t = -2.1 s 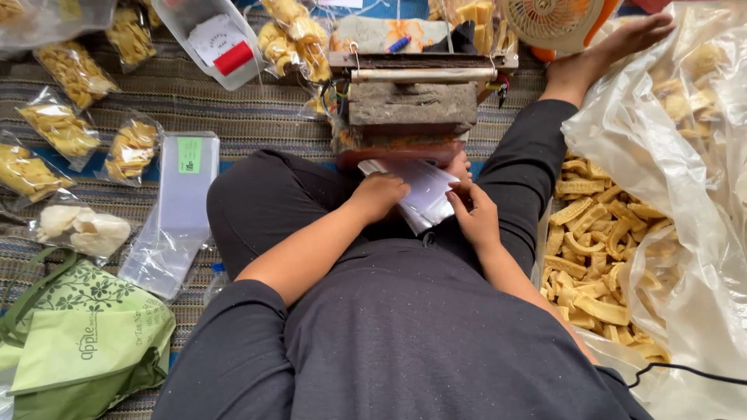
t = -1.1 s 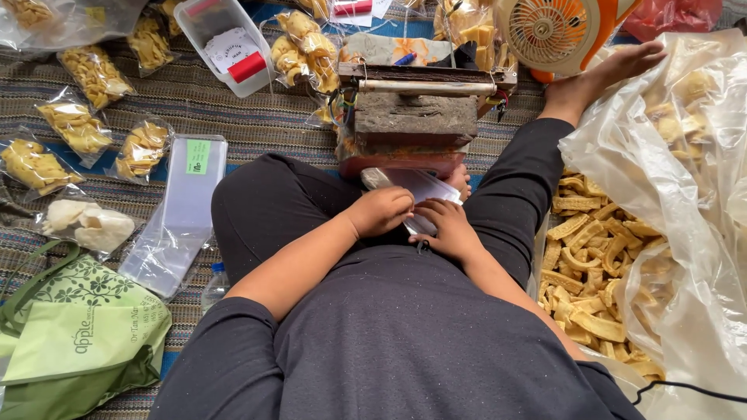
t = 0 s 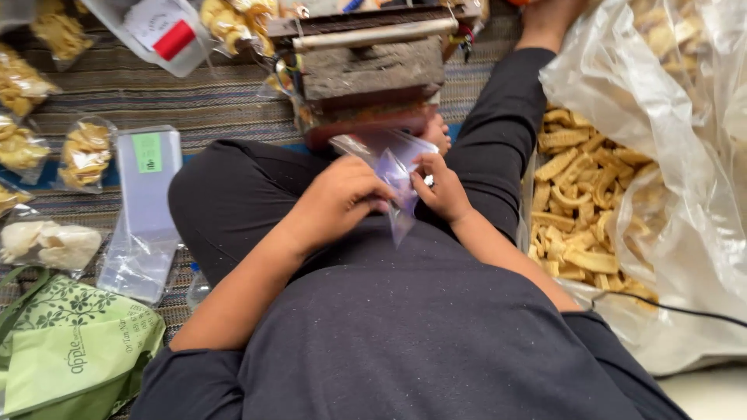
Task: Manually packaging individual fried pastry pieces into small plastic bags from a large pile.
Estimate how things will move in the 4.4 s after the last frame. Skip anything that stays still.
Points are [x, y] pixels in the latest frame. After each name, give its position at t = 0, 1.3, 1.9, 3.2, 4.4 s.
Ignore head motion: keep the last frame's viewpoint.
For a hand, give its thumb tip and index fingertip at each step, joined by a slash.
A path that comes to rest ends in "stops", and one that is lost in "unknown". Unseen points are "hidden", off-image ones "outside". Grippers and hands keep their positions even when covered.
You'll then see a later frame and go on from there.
small clear plastic bag: [397, 192] [379, 170] [389, 186] [383, 178] [396, 159]
long yellow fried pastry pieces: hidden [543, 147] [418, 190] [401, 174] [386, 170]
left hand: [393, 209]/[389, 201] [392, 184]/[384, 146] [390, 200]/[396, 167] [379, 200]/[382, 172] [386, 203]/[391, 174]
right hand: [412, 177]/[417, 161] [536, 183]/[555, 146] [411, 225]/[422, 159] [434, 151]/[449, 155] [556, 173]/[583, 152]

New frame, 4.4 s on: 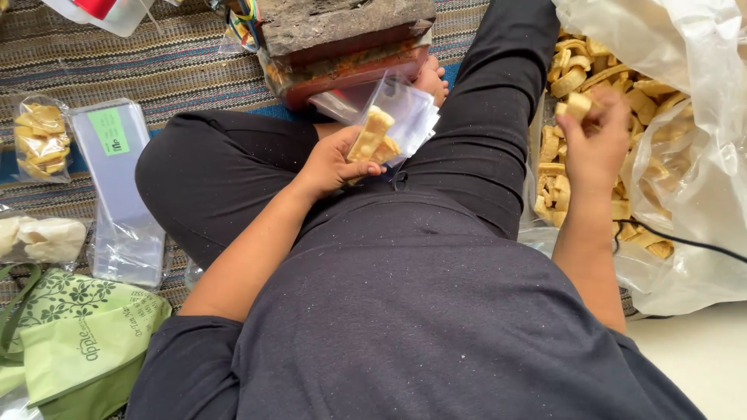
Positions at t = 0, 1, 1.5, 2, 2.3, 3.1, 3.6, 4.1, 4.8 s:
small clear plastic bag: [383, 123] [379, 152] [343, 120] [346, 120] [363, 115] [381, 120] [377, 124] [388, 133] [397, 142]
long yellow fried pastry pieces: [372, 136] [374, 161] [380, 156] [388, 149] [379, 151] [387, 159] [379, 164] hidden hidden
curved yellow fried pastry piece: [574, 108] [389, 140] [354, 127] [355, 125] [368, 118] [384, 122] [380, 126] [392, 134] [400, 141]
left hand: [376, 173]/[379, 140] [375, 191]/[383, 133] [374, 159]/[363, 116] [385, 155]/[365, 105] [383, 155]/[366, 107] [389, 160]/[383, 114] [386, 159]/[372, 105] [393, 172]/[387, 115] [406, 175]/[407, 106]
right hand: [562, 121]/[593, 94] [393, 141]/[405, 141] [421, 185]/[442, 86] [428, 143]/[435, 130] [588, 123]/[582, 97] [578, 129]/[614, 115] [629, 128]/[627, 115] [578, 137]/[588, 129] [405, 198]/[423, 105]

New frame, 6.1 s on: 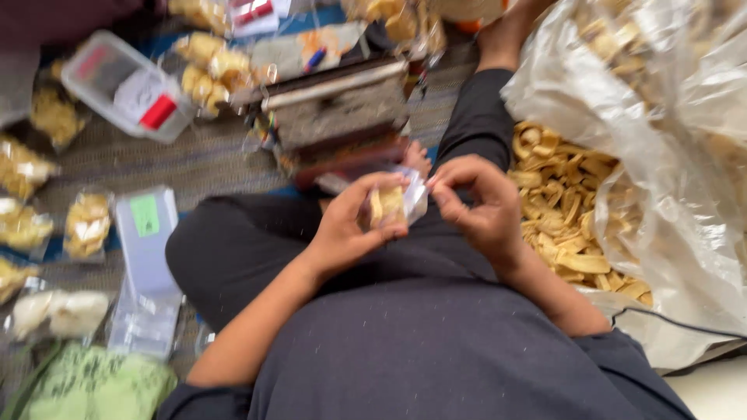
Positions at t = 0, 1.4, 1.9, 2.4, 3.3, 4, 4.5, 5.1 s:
small clear plastic bag: [394, 201] [393, 209] [406, 233] [367, 204] [374, 195] [362, 150] stops
long yellow fried pastry pieces: hidden hidden hidden hidden [364, 220] [361, 179] [356, 178] [355, 178]
curved yellow fried pastry piece: [388, 205] [393, 215] [398, 234] [371, 207] [380, 187] [365, 139] stops
left hand: [414, 234]/[402, 181] [369, 202]/[369, 195] [366, 228]/[357, 221] [342, 184]/[339, 181] [350, 164]/[347, 165] [327, 109]/[322, 127] [321, 109]/[315, 125] [320, 110]/[315, 125]
right hand: [430, 194]/[437, 188] [424, 195]/[427, 191] [474, 224]/[485, 221] [420, 189]/[412, 190] [401, 159]/[411, 164] [388, 103]/[389, 104] [382, 100]/[385, 104] [382, 99]/[384, 105]

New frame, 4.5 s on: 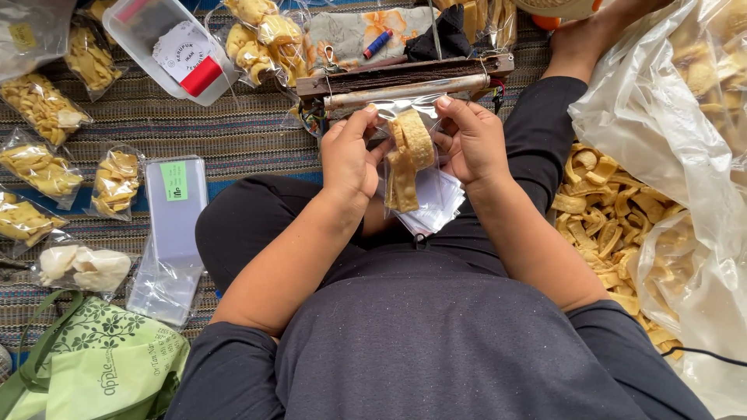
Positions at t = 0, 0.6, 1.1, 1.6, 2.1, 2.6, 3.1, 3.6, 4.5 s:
small clear plastic bag: [409, 152] [409, 150] [414, 201] [386, 203] [422, 238] hidden hidden hidden hidden
small clear plastic bag: hidden hidden hidden hidden hidden hidden [419, 209] [433, 233] [395, 232]
long yellow fried pastry pieces: [402, 184] [400, 183] [389, 204] [375, 230] [440, 271] hidden hidden hidden hidden
curved yellow fried pastry piece: [414, 140] [413, 138] [414, 201] [386, 198] [410, 230] hidden hidden hidden hidden
left hand: [375, 105]/[365, 121] [374, 106]/[366, 121] [404, 194]/[400, 194] [345, 178]/[346, 178] [329, 271]/[380, 178] [392, 206]/[402, 199] [412, 220]/[407, 214] [403, 287]/[422, 220] [392, 210]/[400, 210]
right hand: [443, 100]/[444, 105] [443, 100]/[443, 106] [410, 206]/[427, 162] [428, 214]/[430, 197] [462, 260]/[447, 236] [453, 201]/[459, 184] [429, 219]/[431, 215] [477, 193]/[476, 190] [598, 200]/[603, 199]

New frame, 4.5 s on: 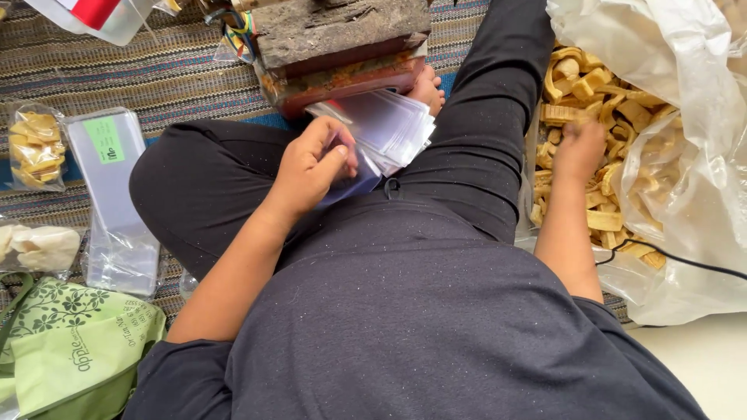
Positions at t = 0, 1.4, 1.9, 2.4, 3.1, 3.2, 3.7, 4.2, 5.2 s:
small clear plastic bag: [350, 169] [366, 179] [370, 183] [343, 179] [350, 174] [361, 159] [402, 146] [395, 153] [390, 142]
long yellow fried pastry pieces: hidden [424, 184] [420, 173] [399, 148] [402, 152] [389, 151] [409, 143] [398, 155] [391, 134]
left hand: [344, 146]/[352, 145] [377, 185]/[378, 161] [386, 209]/[389, 167] [380, 183]/[382, 132] [388, 156]/[389, 94] [388, 150]/[384, 88] [414, 169]/[401, 107] [413, 201]/[399, 103] [401, 178]/[391, 104]
right hand: [569, 126]/[575, 124] [436, 206]/[431, 205] [450, 187]/[424, 174] [416, 151]/[422, 124] [426, 176]/[434, 127] [464, 212]/[414, 142] [412, 182]/[428, 134] [405, 171]/[418, 163] [567, 117]/[576, 98]

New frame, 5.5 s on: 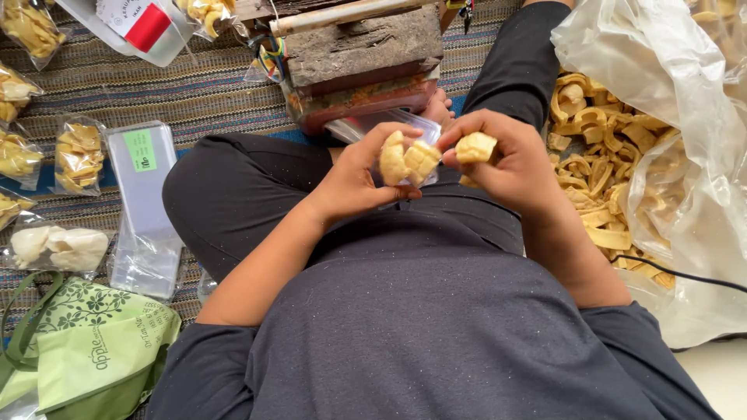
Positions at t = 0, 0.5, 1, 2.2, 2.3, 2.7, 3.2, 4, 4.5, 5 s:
small clear plastic bag: [405, 161] [404, 176] [393, 161] [392, 172] [398, 165] [402, 153] [408, 168] [399, 169] [391, 155] [384, 154]
long yellow fried pastry pieces: [406, 160] [403, 176] [392, 157] [392, 176] [398, 166] [396, 160] [408, 174] [396, 170] [391, 155] [384, 163]
curled yellow fried pastry piece: [475, 152] [461, 202] [527, 113] hidden hidden hidden hidden hidden hidden hidden
left hand: [426, 200]/[421, 130] [427, 213]/[435, 149] [406, 195]/[405, 139] [410, 176]/[419, 125] [402, 196]/[409, 141] [404, 186]/[404, 133] [397, 172]/[393, 159] [359, 162]/[338, 173] [361, 143]/[364, 133] [357, 117]/[352, 119]
right hand: [442, 161]/[444, 143] [430, 199]/[439, 190] [548, 128]/[533, 71] [414, 167]/[421, 163] [424, 162]/[429, 154] [433, 153]/[443, 140] [447, 176]/[458, 169] [451, 151]/[469, 155] [421, 143]/[425, 130] [415, 114]/[426, 121]

